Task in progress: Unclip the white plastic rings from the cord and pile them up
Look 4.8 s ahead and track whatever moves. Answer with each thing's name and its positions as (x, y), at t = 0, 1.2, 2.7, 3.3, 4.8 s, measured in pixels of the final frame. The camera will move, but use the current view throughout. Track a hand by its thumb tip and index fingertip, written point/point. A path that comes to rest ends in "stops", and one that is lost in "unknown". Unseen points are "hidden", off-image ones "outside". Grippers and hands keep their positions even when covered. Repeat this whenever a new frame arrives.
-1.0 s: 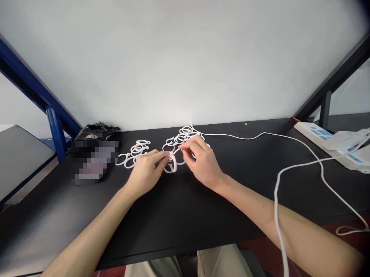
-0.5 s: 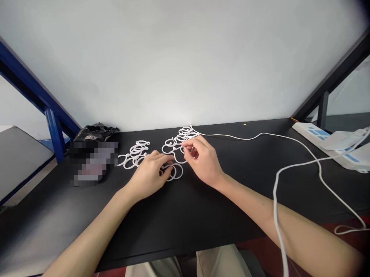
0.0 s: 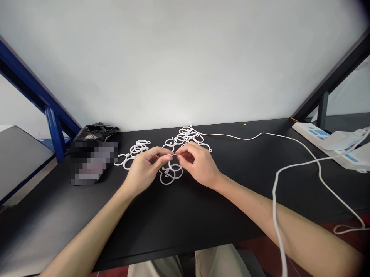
white plastic ring: (167, 177) (167, 177) (172, 163) hidden hidden
white plastic ring: (176, 171) (178, 155) (190, 150) (185, 155) (169, 160)
left hand: (172, 156)/(171, 156) (164, 161)/(166, 160) (162, 161)/(162, 165) (160, 154)/(157, 145) (165, 164)/(176, 155)
right hand: (179, 156)/(176, 157) (174, 158)/(171, 148) (189, 137)/(186, 145) (176, 155)/(175, 154) (175, 163)/(171, 167)

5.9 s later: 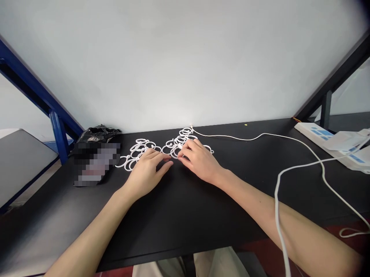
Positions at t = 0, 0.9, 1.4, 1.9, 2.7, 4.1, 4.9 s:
white plastic ring: (176, 152) (166, 164) (168, 164) (168, 163) (168, 161) (173, 161) (173, 167)
left hand: (171, 162)/(171, 160) (164, 156)/(167, 160) (175, 170)/(173, 155) (173, 167)/(173, 158) (172, 164)/(171, 155) (170, 161)/(169, 160) (168, 162)/(169, 164)
right hand: (181, 156)/(179, 159) (176, 164)/(168, 159) (177, 163)/(170, 161) (178, 162)/(171, 160) (177, 160)/(170, 153) (176, 160)/(172, 159) (175, 164)/(176, 167)

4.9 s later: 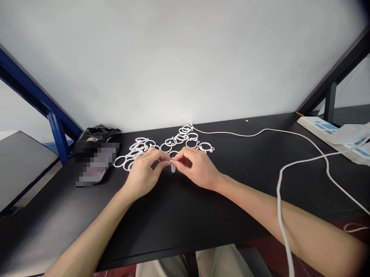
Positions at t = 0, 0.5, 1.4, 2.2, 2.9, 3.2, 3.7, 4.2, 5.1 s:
white plastic ring: (173, 165) (147, 157) hidden hidden hidden hidden hidden hidden hidden
white plastic ring: (173, 155) (173, 155) (166, 160) (171, 163) (175, 163) (175, 164) (174, 165) (151, 173) hidden
white plastic ring: (166, 148) (166, 148) (166, 148) (166, 148) (166, 148) (166, 148) (166, 148) (166, 148) (171, 155)
left hand: (167, 160)/(168, 163) (152, 151)/(151, 152) (163, 156)/(164, 157) (168, 158)/(171, 155) (169, 160)/(171, 159) (168, 161)/(171, 160) (171, 162)/(173, 159) (158, 153)/(160, 153) (167, 161)/(170, 160)
right hand: (175, 162)/(176, 165) (178, 164)/(176, 160) (172, 164)/(169, 165) (175, 159)/(172, 158) (175, 157)/(171, 158) (174, 159)/(173, 162) (175, 158)/(174, 163) (175, 162)/(173, 163) (178, 158)/(176, 152)

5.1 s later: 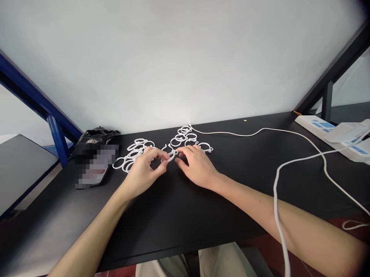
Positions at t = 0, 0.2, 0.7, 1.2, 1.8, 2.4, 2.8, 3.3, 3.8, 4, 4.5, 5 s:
white plastic ring: (171, 155) (172, 156) (170, 159) (172, 159) (174, 164) (175, 168) (174, 170) (163, 165) stops
white plastic ring: (167, 148) (167, 148) (167, 148) (167, 148) (167, 148) (167, 148) (167, 148) (159, 146) (173, 157) (172, 156) (170, 158) (172, 162)
left hand: (166, 161)/(169, 161) (166, 161)/(168, 160) (171, 157)/(170, 155) (172, 157)/(172, 154) (172, 160)/(172, 160) (172, 162)/(172, 162) (164, 160)/(167, 155) (160, 152)/(161, 154) (171, 161)/(176, 160) (169, 155)/(168, 147) (169, 157)/(169, 156) (169, 158)/(169, 159)
right hand: (177, 159)/(175, 153) (179, 151)/(173, 149) (174, 156)/(170, 154) (175, 154)/(173, 154) (177, 156)/(176, 159) (176, 156)/(174, 160) (177, 162)/(178, 166) (182, 163)/(168, 159) (179, 150)/(180, 156) (177, 154)/(178, 160) (173, 161)/(174, 162) (174, 157)/(172, 156)

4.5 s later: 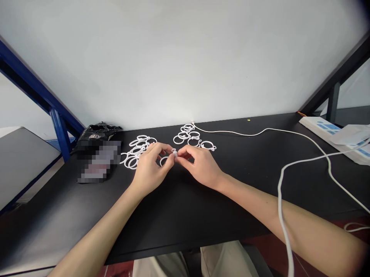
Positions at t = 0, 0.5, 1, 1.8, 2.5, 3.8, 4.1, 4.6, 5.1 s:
white plastic ring: hidden hidden hidden (204, 163) (193, 163) (178, 161) (178, 163) (157, 155) hidden
left hand: (172, 154)/(172, 153) (172, 155)/(173, 156) (174, 155)/(174, 159) (169, 155)/(169, 144) (173, 159)/(175, 154) (176, 157)/(175, 157) (172, 157)/(174, 160) (163, 151)/(162, 153) (153, 151)/(153, 149)
right hand: (176, 158)/(177, 160) (178, 155)/(176, 154) (180, 155)/(179, 158) (204, 132)/(203, 136) (194, 159)/(192, 161) (181, 157)/(179, 159) (180, 159)/(180, 161) (192, 142)/(191, 145) (198, 156)/(199, 160)

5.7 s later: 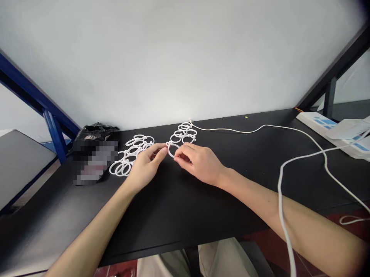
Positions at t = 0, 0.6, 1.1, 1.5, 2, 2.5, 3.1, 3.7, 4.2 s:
white plastic ring: (173, 150) (170, 153) (175, 160) (175, 161) (170, 158) hidden hidden hidden hidden
white plastic ring: (205, 143) (205, 143) (205, 143) (205, 143) (205, 143) (180, 157) (173, 157) (174, 161) (173, 164)
left hand: (168, 148)/(170, 147) (166, 148)/(165, 149) (170, 154)/(172, 156) (168, 156)/(171, 160) (165, 153)/(164, 155) (152, 151)/(150, 149) (169, 156)/(170, 156) (169, 155)/(172, 157) (165, 155)/(170, 160)
right hand: (177, 158)/(178, 159) (175, 158)/(174, 153) (177, 156)/(177, 157) (177, 158)/(177, 160) (179, 151)/(178, 152) (184, 162)/(184, 164) (176, 159)/(174, 161) (176, 158)/(176, 159) (175, 158)/(177, 162)

